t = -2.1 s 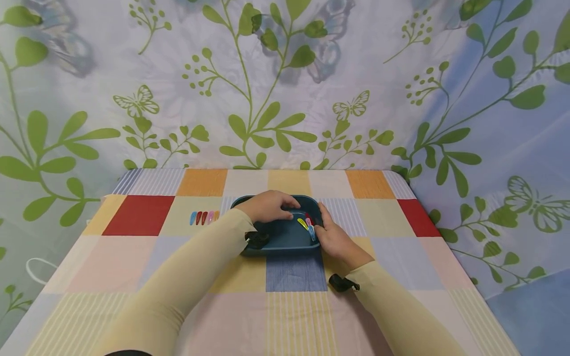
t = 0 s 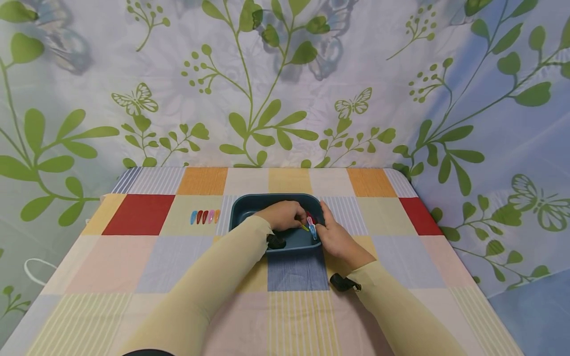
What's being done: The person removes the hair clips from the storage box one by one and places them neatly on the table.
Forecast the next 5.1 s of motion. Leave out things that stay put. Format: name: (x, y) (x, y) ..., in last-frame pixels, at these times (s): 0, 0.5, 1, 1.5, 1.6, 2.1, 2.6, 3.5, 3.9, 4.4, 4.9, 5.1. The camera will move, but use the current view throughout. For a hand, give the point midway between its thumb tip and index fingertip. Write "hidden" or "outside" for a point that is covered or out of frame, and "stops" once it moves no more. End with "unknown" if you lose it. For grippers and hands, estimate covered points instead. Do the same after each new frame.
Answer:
yellow hair clip: (304, 226) (305, 222) (305, 221) (301, 213) (302, 213) (302, 211) (296, 203) (203, 186) (176, 196) (177, 205) (183, 211) (183, 211)
left hand: (306, 226) (308, 222) (308, 221) (308, 216) (308, 216) (308, 214) (305, 202) (206, 187) (185, 191) (183, 204) (188, 213) (188, 212)

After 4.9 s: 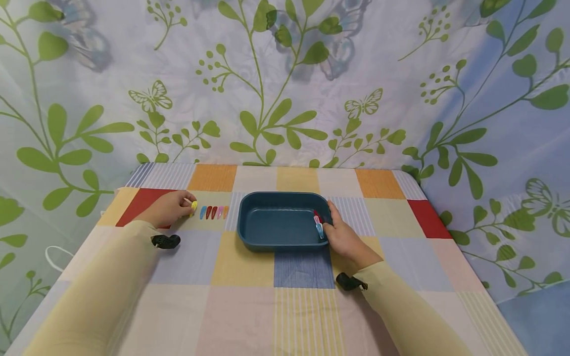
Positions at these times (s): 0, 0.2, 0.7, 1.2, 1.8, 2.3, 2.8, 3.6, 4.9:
left hand: (198, 208) (198, 208) (201, 209) (202, 210) (201, 211) (201, 213) (200, 210) (236, 188) (310, 206)

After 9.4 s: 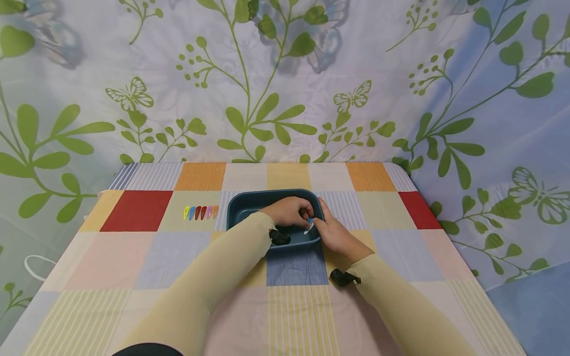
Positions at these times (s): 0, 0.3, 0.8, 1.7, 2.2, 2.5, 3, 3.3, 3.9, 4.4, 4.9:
blue hair clip: (311, 222) (311, 221) (311, 220) (310, 217) (303, 199) (264, 181) (189, 189) (172, 199) (173, 209) (176, 209) (178, 210)
left hand: (315, 223) (314, 223) (314, 222) (312, 217) (306, 200) (269, 182) (195, 190) (177, 202) (179, 210) stops

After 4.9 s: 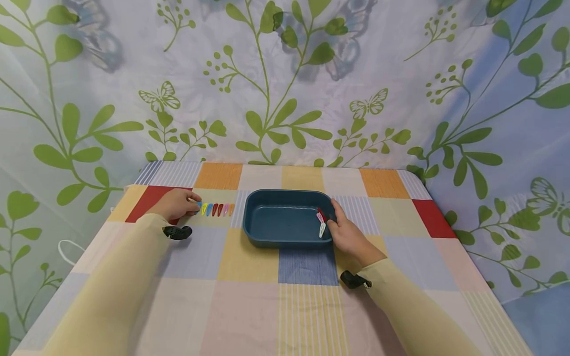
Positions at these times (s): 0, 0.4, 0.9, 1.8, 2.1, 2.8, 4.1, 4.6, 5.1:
left hand: (203, 206) (204, 207) (203, 207) (202, 208) (202, 209) (225, 180) (306, 204) (318, 211) (327, 215)

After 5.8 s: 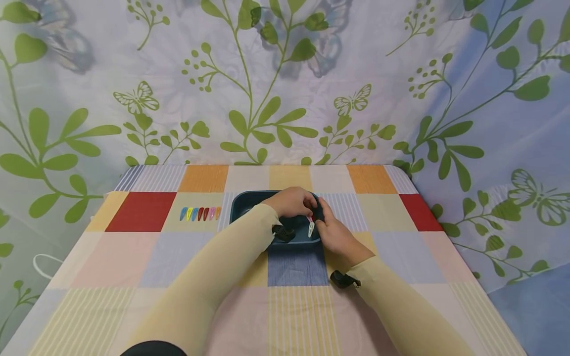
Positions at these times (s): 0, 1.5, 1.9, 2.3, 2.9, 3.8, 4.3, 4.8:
white hair clip: (311, 229) (311, 227) (310, 228) (311, 230) (313, 230) (311, 218) (310, 214) (305, 199)
left hand: (319, 212) (317, 230) (315, 231) (313, 230) (314, 232) (310, 221) (313, 215) (310, 200)

